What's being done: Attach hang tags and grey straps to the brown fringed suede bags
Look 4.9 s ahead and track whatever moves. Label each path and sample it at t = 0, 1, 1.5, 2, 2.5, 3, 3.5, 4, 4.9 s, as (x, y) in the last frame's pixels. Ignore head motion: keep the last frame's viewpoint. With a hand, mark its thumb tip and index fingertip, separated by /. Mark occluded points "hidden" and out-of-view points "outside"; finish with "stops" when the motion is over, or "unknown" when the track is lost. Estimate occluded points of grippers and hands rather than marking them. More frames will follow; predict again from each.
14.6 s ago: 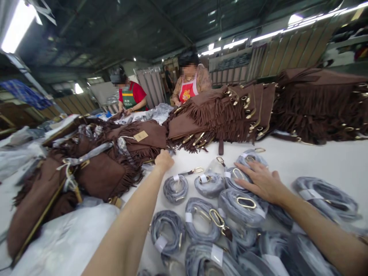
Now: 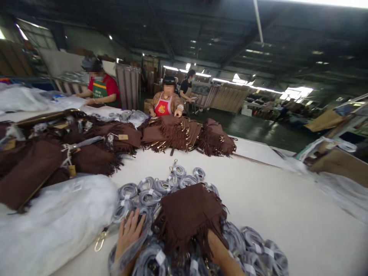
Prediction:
brown fringed suede bag: (189, 215) (206, 204) outside outside outside outside outside outside outside
left hand: (139, 229)/(145, 215) (143, 232)/(147, 218) outside/(164, 275) outside outside outside outside outside outside
right hand: (201, 242)/(195, 234) (212, 200)/(208, 195) outside outside outside outside outside outside outside

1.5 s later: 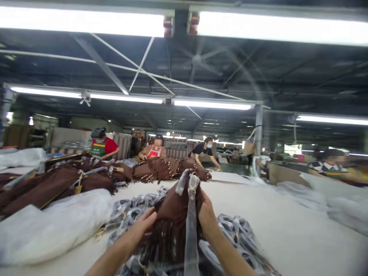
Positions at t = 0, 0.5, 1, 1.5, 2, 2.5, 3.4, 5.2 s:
brown fringed suede bag: (175, 215) (161, 246) (158, 252) (153, 251) (149, 244) (147, 250) stops
left hand: (154, 210)/(156, 207) (161, 262)/(167, 255) outside/(172, 275) outside outside/(126, 271) outside/(65, 269) outside unknown
right hand: (193, 192)/(189, 184) outside outside outside (187, 244)/(188, 250) (198, 269)/(199, 249) outside outside

